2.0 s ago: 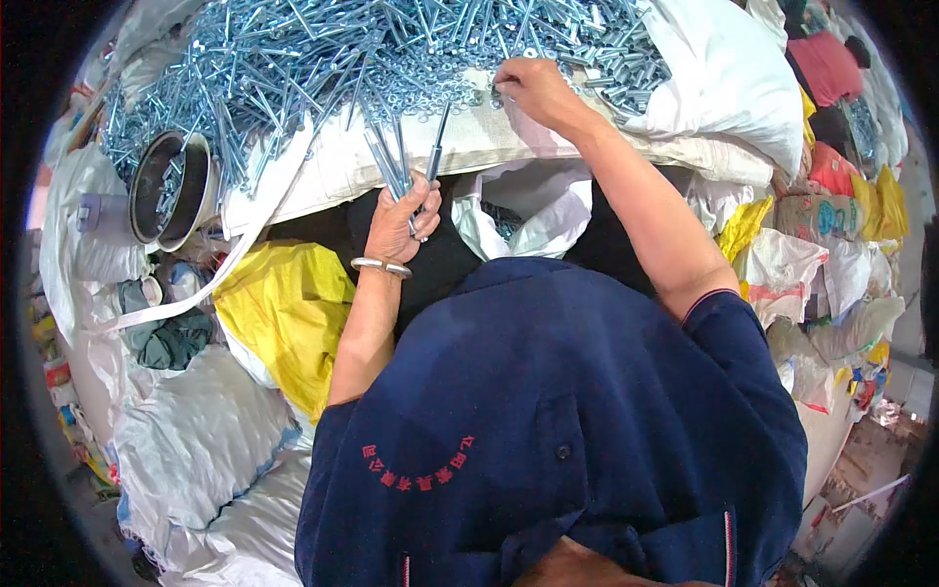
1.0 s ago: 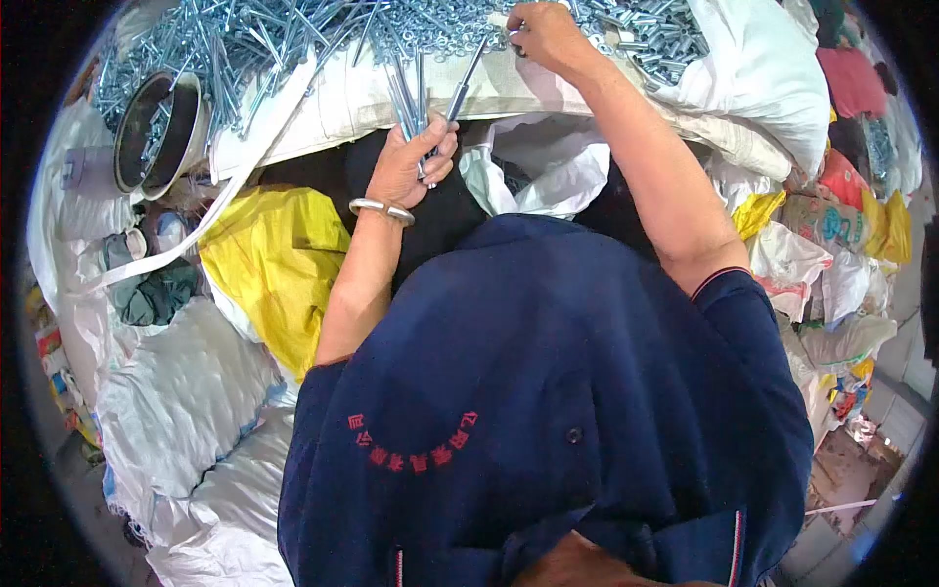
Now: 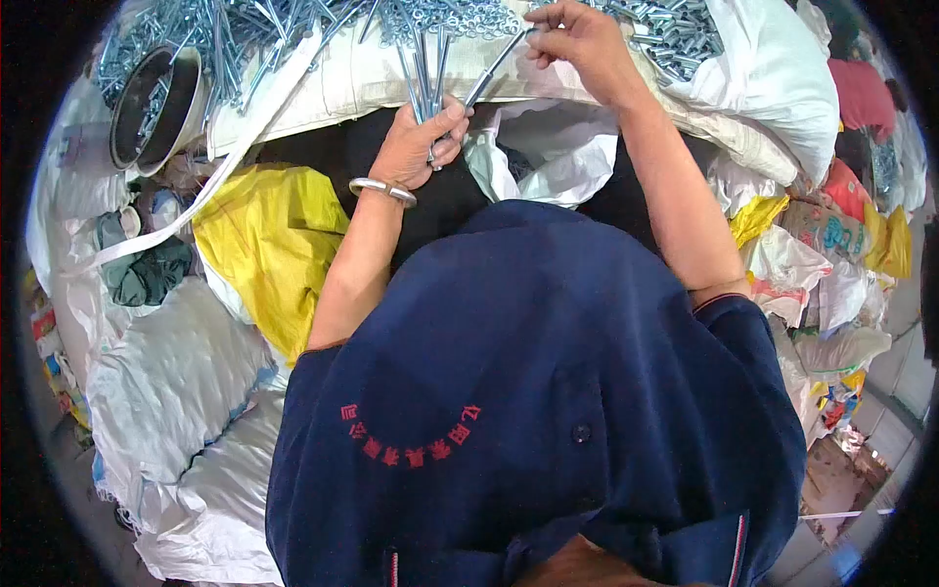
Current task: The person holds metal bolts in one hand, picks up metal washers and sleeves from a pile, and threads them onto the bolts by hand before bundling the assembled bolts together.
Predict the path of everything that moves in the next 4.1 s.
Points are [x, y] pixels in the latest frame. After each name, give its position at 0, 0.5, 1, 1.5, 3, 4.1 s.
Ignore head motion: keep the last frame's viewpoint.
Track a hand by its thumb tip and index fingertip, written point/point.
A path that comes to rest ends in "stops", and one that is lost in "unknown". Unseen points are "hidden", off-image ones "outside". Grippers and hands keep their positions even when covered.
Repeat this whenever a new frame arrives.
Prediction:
bunch of long metal bolts: [424, 85] [440, 90] [436, 88] [434, 84] [430, 80] [448, 85]
small metal washer: [530, 31] [542, 50] [535, 37] [532, 36] hidden hidden
left hand: [459, 106]/[465, 111] [475, 114]/[471, 119] [472, 112]/[468, 117] [470, 110]/[465, 119] [466, 101]/[466, 108] [481, 102]/[476, 117]
right hand: [534, 37]/[529, 29] [545, 57]/[541, 42] [537, 46]/[537, 37] [548, 12]/outside [528, 28]/[524, 8] [519, 64]/[503, 60]

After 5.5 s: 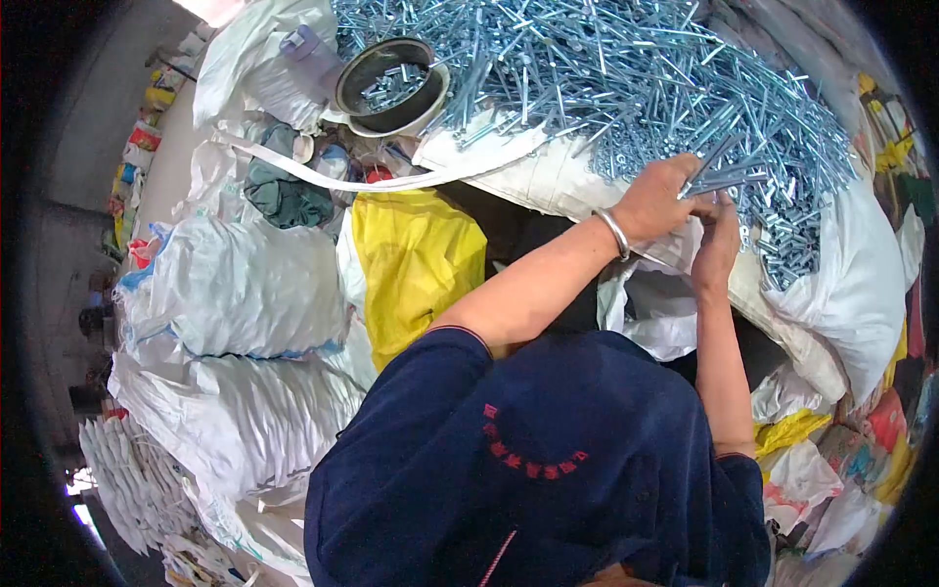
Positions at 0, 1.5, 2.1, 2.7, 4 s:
bunch of long metal bolts: [716, 176] [706, 166] [675, 208] [669, 237] [672, 257]
long metal bolt with sleeve: hidden [688, 212] [668, 305] [662, 302] hidden
left hand: [707, 201]/[704, 181] [712, 196]/[703, 184] [688, 249]/[676, 248] [674, 269]/[654, 262] [683, 299]/[668, 285]
right hand: [725, 208]/[703, 187] [681, 218]/[677, 216] [680, 294]/[653, 297] [657, 310]/[667, 311] [729, 273]/[733, 251]

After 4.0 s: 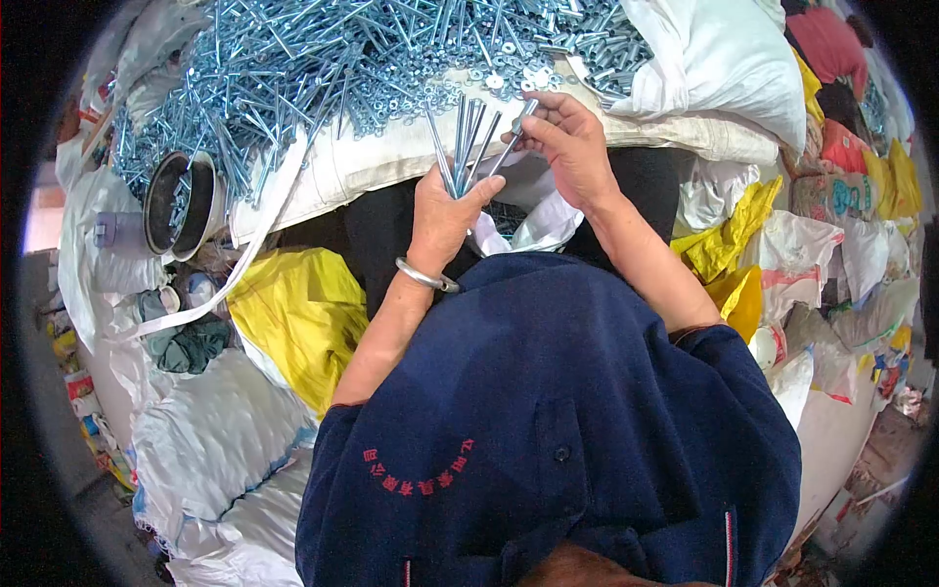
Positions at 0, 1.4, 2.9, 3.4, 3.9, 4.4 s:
bunch of long metal bolts: [462, 151] [384, 162] [401, 161] [396, 157] [393, 157] [400, 159]
long metal bolt: [503, 156] [410, 185] [432, 176] [423, 180] stops
short metal sleeve: [524, 116] [410, 186] [429, 188] [422, 184] [422, 179] [430, 180]
left hand: [501, 179]/[481, 178] [400, 173]/[409, 184] [430, 178]/[425, 185] [416, 168]/[423, 178] [414, 168]/[421, 178] [422, 171]/[427, 173]
right hand: [529, 120]/[522, 97] [484, 99]/[480, 98] [447, 144]/[440, 130] [440, 69]/[439, 63] [435, 102]/[427, 90] [439, 147]/[432, 145]

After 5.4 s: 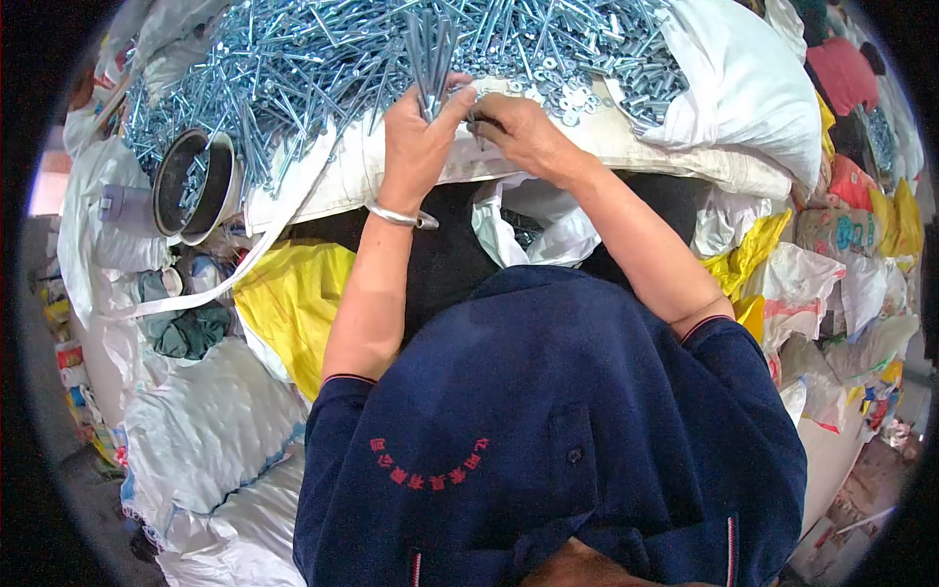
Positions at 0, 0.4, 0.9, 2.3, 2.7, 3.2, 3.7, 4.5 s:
bunch of long metal bolts: [430, 70] [450, 64] [469, 63] [473, 66] [471, 71] [489, 126] [479, 150] [468, 164]
long metal bolt: [475, 122] [477, 118] [485, 118] [485, 118] [495, 127] hidden hidden hidden
long metal bolt: hidden hidden hidden hidden hidden [512, 127] [502, 150] [501, 191]
short metal sleeve: hidden hidden hidden hidden hidden hidden [577, 105] [493, 201]
left hand: [472, 91]/[465, 86] [481, 88]/[467, 84] [494, 85]/[474, 77] [498, 87]/[477, 80] [507, 97]/[479, 94] [498, 141]/[493, 165] [499, 170]/[488, 179] [487, 185]/[483, 189]
right hand: [474, 126]/[478, 118] [482, 104]/[478, 91] [518, 81]/[498, 67] [481, 128]/[485, 122] [489, 139]/[504, 135] [603, 74]/[605, 68] [591, 113]/[577, 107] [538, 179]/[544, 153]

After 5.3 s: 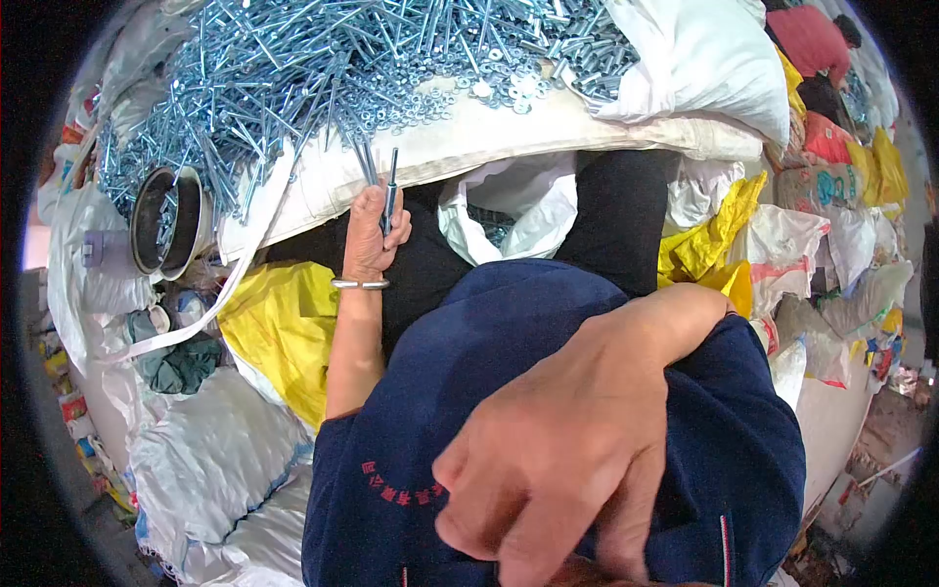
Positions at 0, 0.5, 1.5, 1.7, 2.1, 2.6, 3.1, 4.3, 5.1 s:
bunch of long metal bolts: [367, 164] [366, 161] [369, 163] [377, 164] [393, 165] [389, 167] [383, 165] stops
long metal bolt: [390, 192] [391, 191] [395, 185] [403, 187] [422, 182] [421, 183] [413, 183] [415, 175] [415, 174]
short metal sleeve: [389, 204] [390, 201] [393, 197] [401, 198] [417, 195] [416, 195] [409, 196] [411, 185] [413, 183]
left hand: [370, 186]/[391, 204] [375, 182]/[389, 197] [378, 180]/[391, 192] [393, 181]/[401, 189] [414, 185]/[414, 187] [409, 181]/[410, 187] [403, 177]/[404, 188] [403, 172]/[408, 182] [403, 173]/[410, 181]
right hand: outside [519, 102]/[512, 90] [443, 113]/[444, 106] [446, 118]/[442, 111] [442, 147]/[436, 135] [441, 152]/[431, 145] [435, 144]/[426, 137] [423, 85]/[417, 81] [429, 137]/[426, 118]

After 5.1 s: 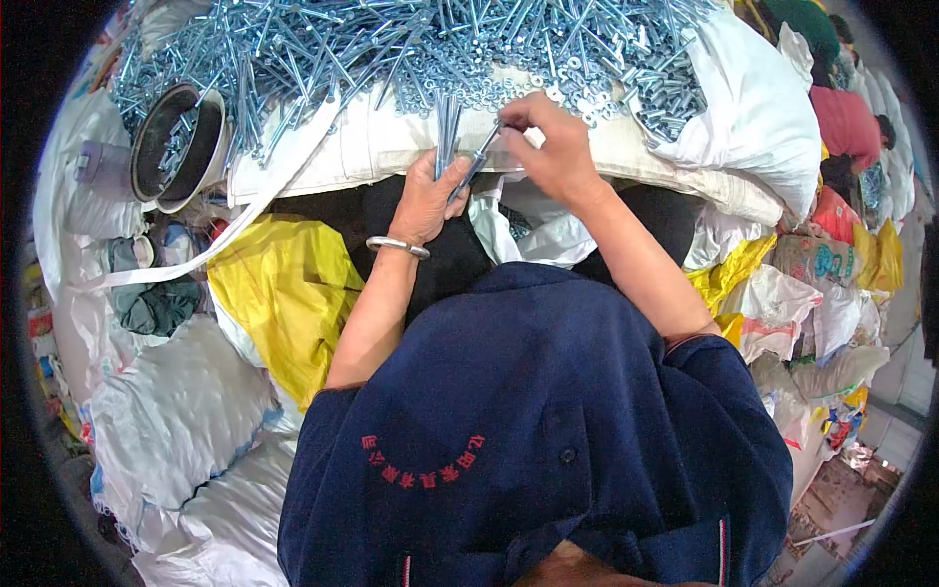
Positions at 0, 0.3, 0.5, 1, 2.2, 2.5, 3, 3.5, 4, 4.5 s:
bunch of long metal bolts: [446, 136] [454, 139] [450, 138] [466, 61] [520, 45] [522, 45] [521, 49] [527, 46] [533, 48] [535, 53]
long metal bolt: [475, 161] [480, 167] [487, 170] [517, 99] [516, 105] [517, 105] [514, 106] [516, 105] [524, 106] [526, 107]
short metal sleeve: [471, 170] [475, 174] [481, 179] [518, 94] hidden hidden hidden hidden hidden hidden
left hand: [466, 157]/[465, 167] [473, 161]/[469, 172] [469, 160]/[466, 175] [505, 90]/[496, 78] [540, 74]/[513, 65] [536, 74]/[511, 63] [541, 80]/[526, 70] [539, 72]/[512, 65] [544, 76]/[524, 61] [546, 82]/[518, 72]
right hand: [506, 129]/[507, 109] [493, 146]/[491, 149] [500, 152]/[490, 158] [515, 102]/[517, 97] [513, 111]/[510, 102] [500, 110]/[504, 96] [506, 115]/[513, 109] [505, 104]/[513, 82] [564, 76]/[535, 60] [569, 72]/[545, 57]

